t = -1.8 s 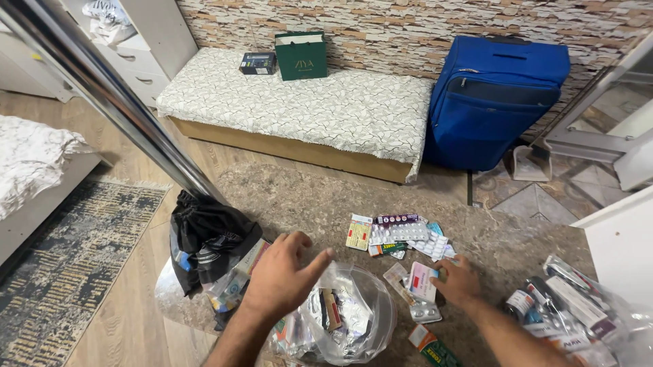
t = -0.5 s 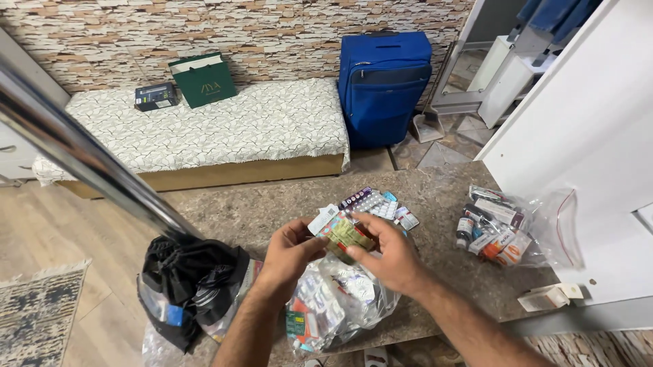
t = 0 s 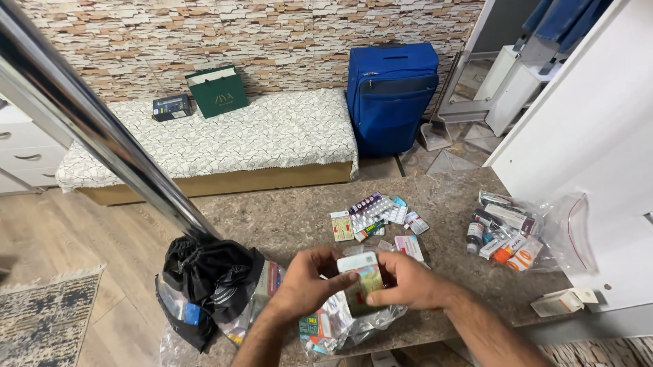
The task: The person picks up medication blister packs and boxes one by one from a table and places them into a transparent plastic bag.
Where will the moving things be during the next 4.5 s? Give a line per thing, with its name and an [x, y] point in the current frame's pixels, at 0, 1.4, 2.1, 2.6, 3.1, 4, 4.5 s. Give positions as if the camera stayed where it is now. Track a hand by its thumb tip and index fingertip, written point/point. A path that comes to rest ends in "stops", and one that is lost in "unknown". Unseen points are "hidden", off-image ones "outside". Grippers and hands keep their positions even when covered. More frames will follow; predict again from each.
gold foil blister pack: [361, 283] [356, 275] [356, 268] [374, 256] [360, 297] hidden hidden
pink and white medicine pack: [409, 248] [409, 248] [409, 248] [409, 248] [409, 248] [397, 244] [400, 239]
transparent plastic bag of blister packs: [347, 318] [347, 318] [347, 318] [347, 318] [355, 300] [362, 297] [365, 295]
left hand: [355, 278]/[347, 274] [355, 260]/[344, 245] [358, 249]/[349, 233] [363, 240]/[336, 218] [350, 258]/[338, 262] [347, 259]/[330, 265] [347, 254]/[332, 257]
right hand: [370, 301]/[356, 275] [380, 299]/[368, 297] [381, 301]/[380, 297] [390, 258]/[383, 263] [378, 292]/[368, 284] [392, 261]/[397, 238] [401, 244]/[400, 227]

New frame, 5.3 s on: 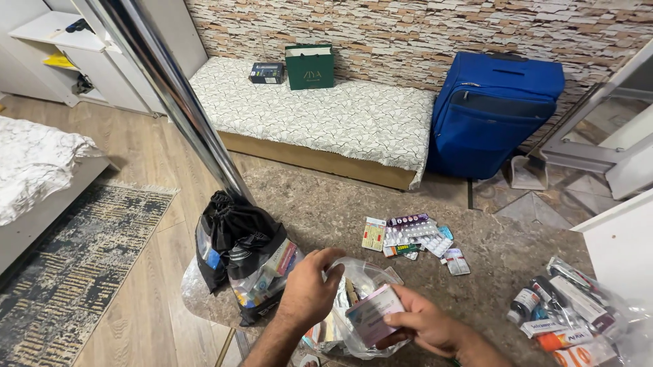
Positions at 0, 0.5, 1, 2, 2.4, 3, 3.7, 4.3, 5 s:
pink and white medicine pack: [374, 314] [380, 298] [374, 323] stops
silver blister pack with red stripes: hidden hidden hidden [430, 260] [368, 259] [359, 303] [358, 321] [366, 289] [360, 298]
silver blister pack with red stripes: hidden hidden hidden [436, 268] [383, 274] [387, 297] [391, 321] [398, 317] [404, 341]
transparent plastic bag of blister packs: [355, 311] [362, 316] [366, 320] [366, 320] [350, 355] stops
left hand: [342, 268]/[342, 255] [343, 270]/[344, 261] [337, 275]/[338, 265] [350, 273]/[339, 268] [367, 266]/[369, 267] [361, 293]/[360, 282] [364, 305]/[359, 291] [352, 298]/[361, 277] [348, 282]/[352, 275]
right hand: [387, 319]/[369, 292] [378, 310]/[373, 280] [418, 286]/[415, 280] [435, 278]/[437, 269] [375, 286]/[385, 256] [374, 313]/[365, 286] [378, 310]/[370, 296] [393, 301]/[387, 282] [387, 334]/[380, 305]

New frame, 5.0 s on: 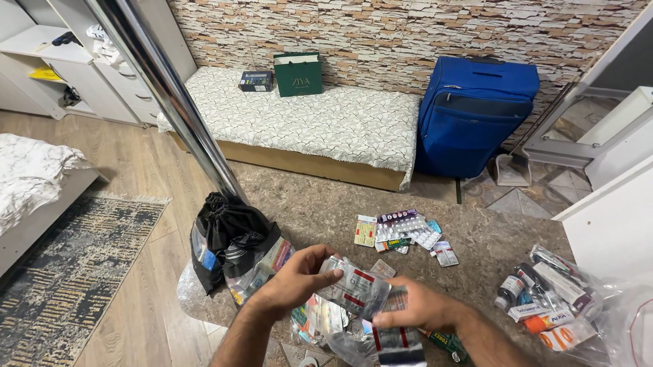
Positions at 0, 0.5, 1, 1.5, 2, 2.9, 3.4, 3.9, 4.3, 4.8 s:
silver blister pack with red stripes: [353, 287] [341, 289] [342, 285] [342, 285] [344, 285] [346, 280] [359, 306] [351, 291] [361, 283] [355, 292]
silver blister pack with red stripes: [397, 328] [393, 314] [392, 319] [392, 321] [394, 321] [393, 314] [396, 306] [397, 304] [400, 311] [389, 300]
left hand: [341, 272]/[345, 266] [344, 262]/[344, 257] [346, 258]/[341, 251] [348, 258]/[342, 255] [349, 258]/[344, 254] [347, 253]/[344, 249] [349, 297]/[347, 276] [339, 293]/[343, 286] [351, 296]/[356, 283] [335, 284]/[332, 256]
right hand: [379, 320]/[373, 296] [378, 304]/[367, 297] [377, 312]/[371, 304] [378, 313]/[369, 300] [379, 312]/[370, 300] [376, 302]/[372, 275] [380, 293]/[380, 277] [377, 292]/[373, 275] [398, 266]/[367, 283] [369, 302]/[364, 275]

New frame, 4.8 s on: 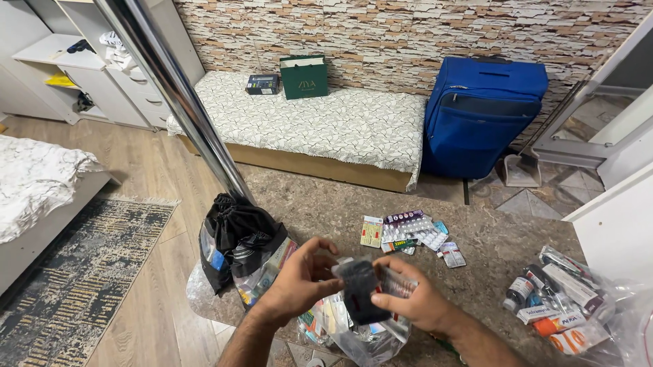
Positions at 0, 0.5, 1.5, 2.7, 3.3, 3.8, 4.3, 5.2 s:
silver blister pack with red stripes: [361, 291] [371, 303] [368, 299] hidden hidden hidden hidden hidden
silver blister pack with red stripes: [395, 299] [401, 284] [400, 290] [393, 293] [363, 282] [356, 293] [388, 303] hidden
transparent plastic bag of blister packs: [355, 326] [355, 326] [355, 326] [361, 319] [362, 323] [362, 323] [362, 322] [367, 313]
left hand: [341, 283]/[338, 255] [340, 304]/[339, 296] [355, 317]/[352, 299] [344, 277]/[347, 259] [361, 272]/[353, 278] [359, 273]/[348, 264] [361, 278]/[345, 258] [354, 287]/[340, 277]
right hand: [375, 301]/[370, 274] [385, 296]/[371, 277] [380, 287]/[368, 272] [391, 269]/[372, 261] [379, 277]/[382, 266] [377, 304]/[369, 287] [402, 302]/[398, 300] [414, 257]/[414, 249]

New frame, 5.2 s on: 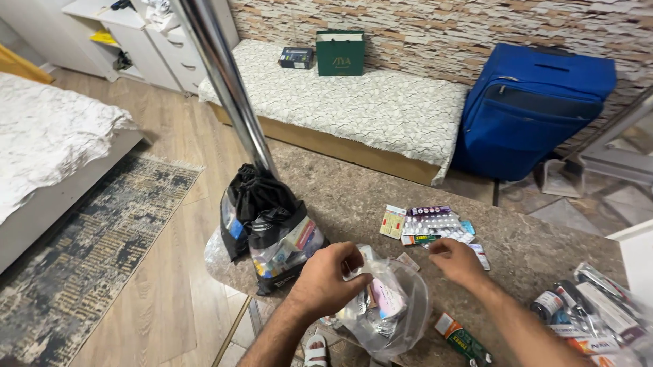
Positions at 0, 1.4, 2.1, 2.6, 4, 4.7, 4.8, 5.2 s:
purple Moov ointment box: [428, 211] [429, 211] [430, 219] [419, 196] [368, 247] [360, 249] [352, 249] [346, 260]
transparent plastic bag of blister packs: [380, 307] [379, 271] [382, 270] [367, 294] stops
left hand: [369, 279]/[355, 267] [368, 252]/[351, 251] [371, 247]/[355, 248] [384, 222]/[374, 218] [356, 280]/[363, 255] [366, 291]/[369, 253] [353, 282]/[360, 256] [346, 294]/[352, 275]
right hand: [432, 256]/[433, 248] [435, 241]/[422, 221] [434, 234]/[425, 218] [398, 245]/[401, 213] [395, 288]/[393, 269] [367, 277]/[362, 273] [376, 273]/[365, 269] [374, 296]/[372, 276]

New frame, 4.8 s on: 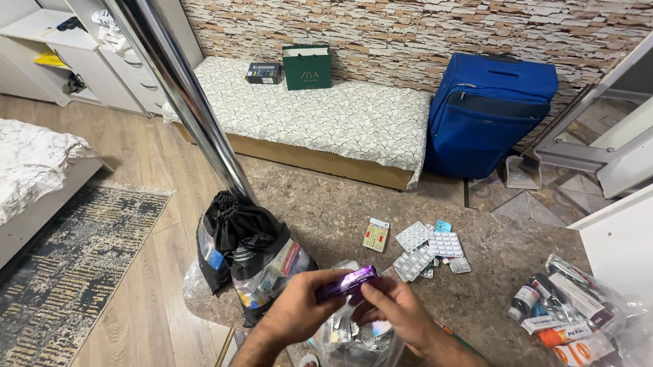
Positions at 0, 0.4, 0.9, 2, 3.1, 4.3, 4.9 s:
purple Moov ointment box: [347, 283] [339, 300] [338, 299] [352, 301] [356, 303] [400, 308] hidden
transparent plastic bag of blister packs: [356, 334] [356, 334] [356, 334] [356, 334] [356, 334] [374, 322] [373, 314]
left hand: [345, 303]/[350, 275] [340, 318]/[343, 296] [342, 313]/[343, 295] [340, 314]/[350, 289] [354, 310]/[368, 297] [351, 297]/[342, 298] [354, 273]/[344, 279]
right hand: [367, 290]/[355, 286] [367, 314]/[363, 294] [368, 313]/[365, 294] [359, 317]/[355, 294] [357, 318]/[353, 294] [417, 293]/[414, 283] [391, 300]/[384, 293]

